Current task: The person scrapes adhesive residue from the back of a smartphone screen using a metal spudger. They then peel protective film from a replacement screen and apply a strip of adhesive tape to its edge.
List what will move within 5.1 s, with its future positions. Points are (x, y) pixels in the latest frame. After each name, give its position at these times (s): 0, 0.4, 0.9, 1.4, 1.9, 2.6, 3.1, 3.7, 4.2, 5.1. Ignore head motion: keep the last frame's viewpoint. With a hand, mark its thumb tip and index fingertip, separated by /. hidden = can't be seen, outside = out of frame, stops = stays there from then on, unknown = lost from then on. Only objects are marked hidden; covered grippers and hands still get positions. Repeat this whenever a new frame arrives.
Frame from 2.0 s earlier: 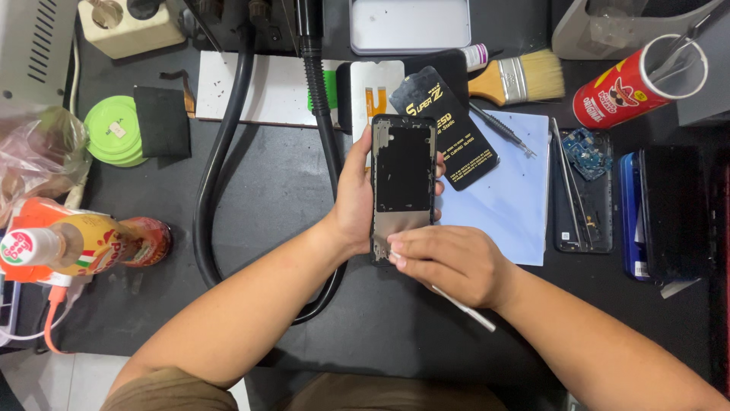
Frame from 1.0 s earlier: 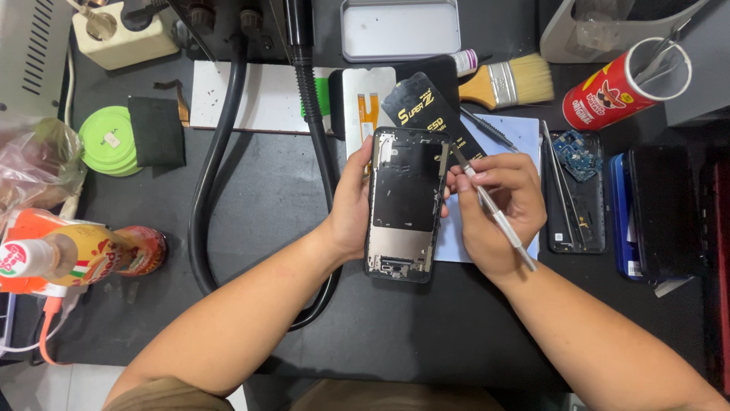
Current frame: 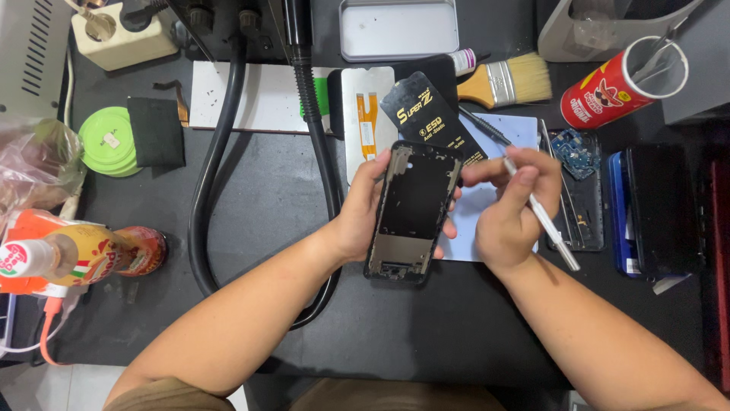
opened smartphone body: (413, 213) (409, 209) (405, 209) (399, 208) (434, 189) (436, 184) (444, 192) (447, 179) stops
silver metal spudger: (541, 215) (503, 202) (489, 206) (480, 205) (523, 179) stops
black Super Z card: (431, 124) (443, 138) (458, 167) (486, 173) stops
left hand: (384, 149)/(456, 178) (382, 150)/(450, 179) (375, 147)/(443, 183) (363, 144)/(434, 175) (415, 176)/(415, 151) (435, 200)/(417, 143) (442, 212)/(429, 156) (418, 200)/(454, 172) (444, 204)/(441, 176) (434, 193)/(431, 171)
right hand: (525, 177)/(511, 160) (499, 185)/(486, 166) (501, 204)/(488, 184) (493, 191)/(483, 163) (444, 229)/(452, 198) (461, 214)/(474, 174) (464, 232)/(473, 197) (453, 241)/(466, 209) (585, 172)/(610, 137) (588, 159)/(609, 134)

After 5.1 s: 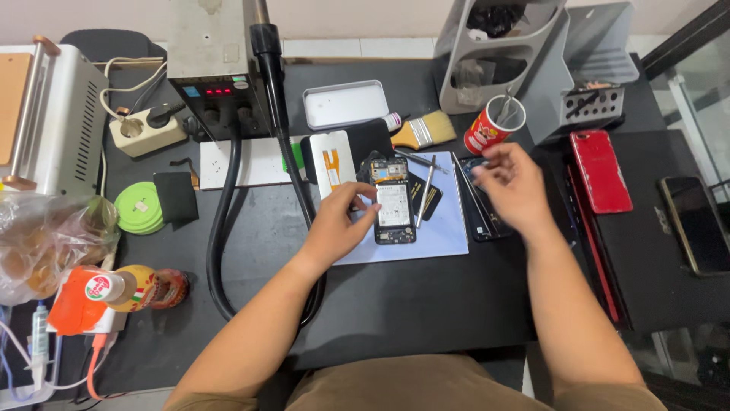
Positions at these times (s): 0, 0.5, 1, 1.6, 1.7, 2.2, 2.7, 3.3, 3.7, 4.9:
silver metal spudger: (427, 191) (427, 191) (427, 191) (427, 191) (427, 191) (427, 191) (427, 191) (420, 215) (475, 141) (418, 168)
phone screen with orange flex cable: (333, 167) (333, 167) (333, 167) (333, 167) (333, 167) (322, 162) (344, 177) (336, 180) (338, 182) (336, 166)
small dark phone component: (478, 175) (386, 186) hidden hidden hidden hidden hidden hidden hidden hidden
left hand: (378, 208)/(374, 194) (383, 201)/(381, 186) (371, 195)/(367, 183) (359, 203)/(334, 160) (360, 205)/(334, 160) (357, 207)/(330, 158) (350, 186)/(351, 163) (333, 181)/(350, 168) (334, 184)/(344, 159) (340, 191)/(337, 153)
right hand: (474, 173)/(481, 156) (391, 195)/(396, 181) (484, 172)/(485, 157) (357, 162)/(361, 147) (344, 147)/(347, 134) (331, 153)/(341, 127) (363, 147)/(372, 128) (440, 203)/(427, 194) (459, 141)/(462, 134) (398, 175)/(400, 168)

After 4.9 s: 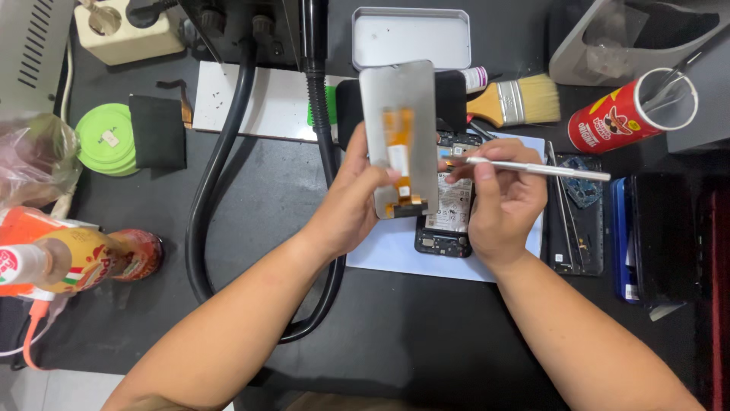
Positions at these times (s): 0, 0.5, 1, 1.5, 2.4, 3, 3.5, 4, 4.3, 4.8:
silver metal spudger: (528, 169) (509, 175) (497, 172) (486, 171) (478, 197) (477, 205) (478, 206) (474, 211) (471, 214) (468, 215)
phone screen with orange flex cable: (400, 139) (384, 137) (387, 135) (380, 134) (380, 137) (382, 137) (378, 138) (391, 167) (386, 167) (397, 171)
left hand: (395, 173)/(399, 114) (403, 176)/(382, 114) (407, 174)/(385, 112) (400, 174)/(377, 113) (358, 135)/(379, 113) (359, 150)/(379, 112) (386, 200)/(386, 123) (333, 178)/(399, 175) (327, 176)/(418, 171) (341, 181)/(394, 186)
right hand: (481, 165)/(488, 156) (458, 185)/(466, 176) (448, 190)/(454, 184) (437, 193)/(439, 186) (425, 208)/(428, 207) (429, 217)/(429, 213) (430, 216)/(433, 213) (427, 219)/(428, 214) (422, 219)/(425, 217) (419, 219)/(424, 218)

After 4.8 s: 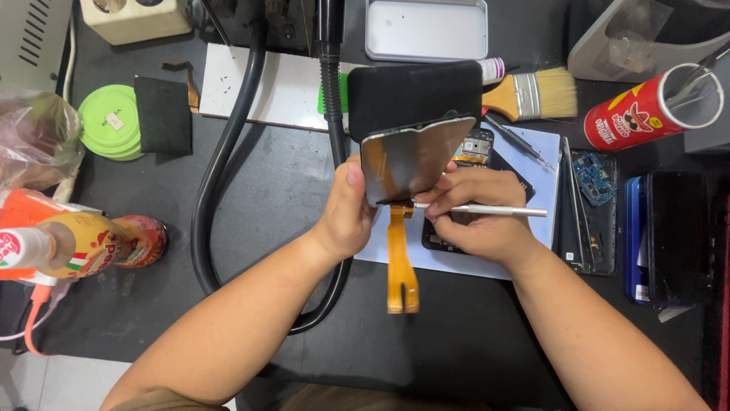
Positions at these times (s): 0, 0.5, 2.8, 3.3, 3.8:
silver metal spudger: (479, 209) (477, 212) (537, 213) (559, 196) (574, 173)
phone screen with orange flex cable: (412, 161) (410, 161) (502, 165) (529, 141) (513, 142)
right hand: (430, 212)/(436, 211) (432, 219)/(439, 216) (515, 186)/(499, 180) (525, 178)/(514, 155) (528, 163)/(507, 144)

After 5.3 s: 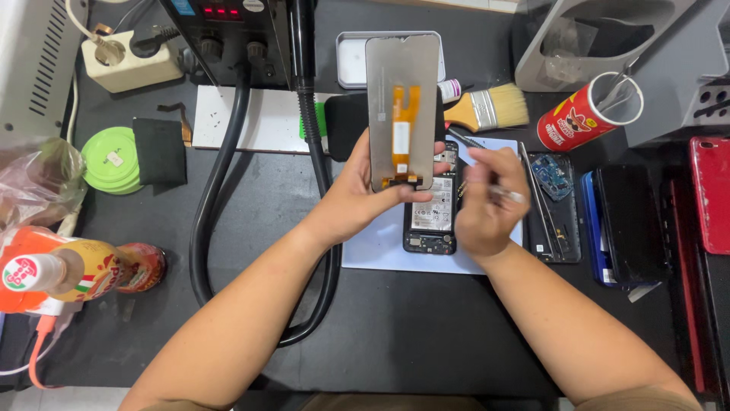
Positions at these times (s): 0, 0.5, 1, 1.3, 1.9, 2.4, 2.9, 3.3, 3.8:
silver metal spudger: (502, 191) (445, 157) (512, 179) (524, 165) (493, 198) (481, 203) (448, 222) (440, 225) (441, 225)
phone screen with orange flex cable: (403, 114) (410, 119) (402, 121) (390, 121) (393, 122) (418, 140) (413, 148) stops
left hand: (405, 190)/(403, 115) (414, 181)/(410, 129) (408, 179)/(406, 124) (396, 174)/(395, 122) (395, 175)/(394, 125) (407, 174)/(409, 141) (413, 180)/(409, 151) stops
right hand: (476, 167)/(473, 155) (423, 183)/(438, 144) (519, 165)/(491, 163) (539, 161)/(518, 147) (450, 173)/(458, 165) (440, 177)/(449, 172) (420, 197)/(426, 188) stops

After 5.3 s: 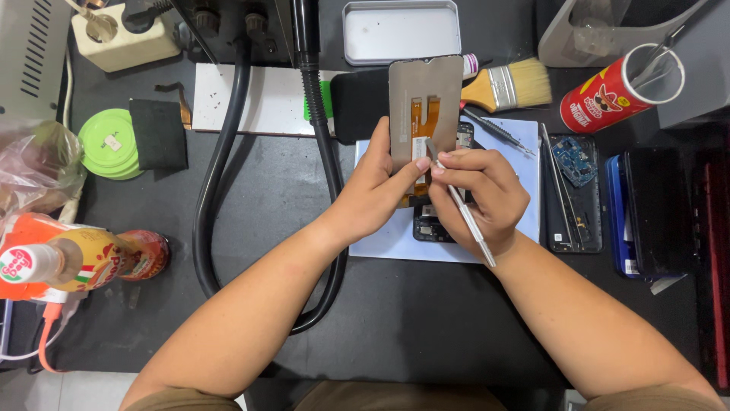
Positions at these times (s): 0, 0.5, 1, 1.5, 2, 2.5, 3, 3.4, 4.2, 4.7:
silver metal spudger: (462, 207) (459, 205) (458, 207) (470, 203) (484, 202) (490, 194) (528, 187) (519, 168) (519, 168) (520, 174)
phone screen with orange flex cable: (423, 126) (422, 126) (422, 126) (423, 130) (432, 141) (427, 156) (428, 158) (421, 184) (426, 193) (427, 196)
left hand: (424, 160)/(421, 125) (424, 160)/(420, 129) (424, 160)/(420, 130) (426, 162)/(422, 129) (429, 162)/(430, 136) (429, 163)/(422, 136) (426, 157)/(424, 133) (432, 172)/(432, 139) (441, 181)/(438, 146) (442, 184)/(438, 152)
right hand: (432, 173)/(438, 168) (431, 173)/(437, 167) (431, 176)/(437, 171) (442, 168)/(451, 167) (451, 164)/(463, 162) (465, 160)/(474, 157) (520, 158)/(509, 146) (489, 140)/(495, 131) (470, 146)/(471, 141) (471, 148)/(471, 144)

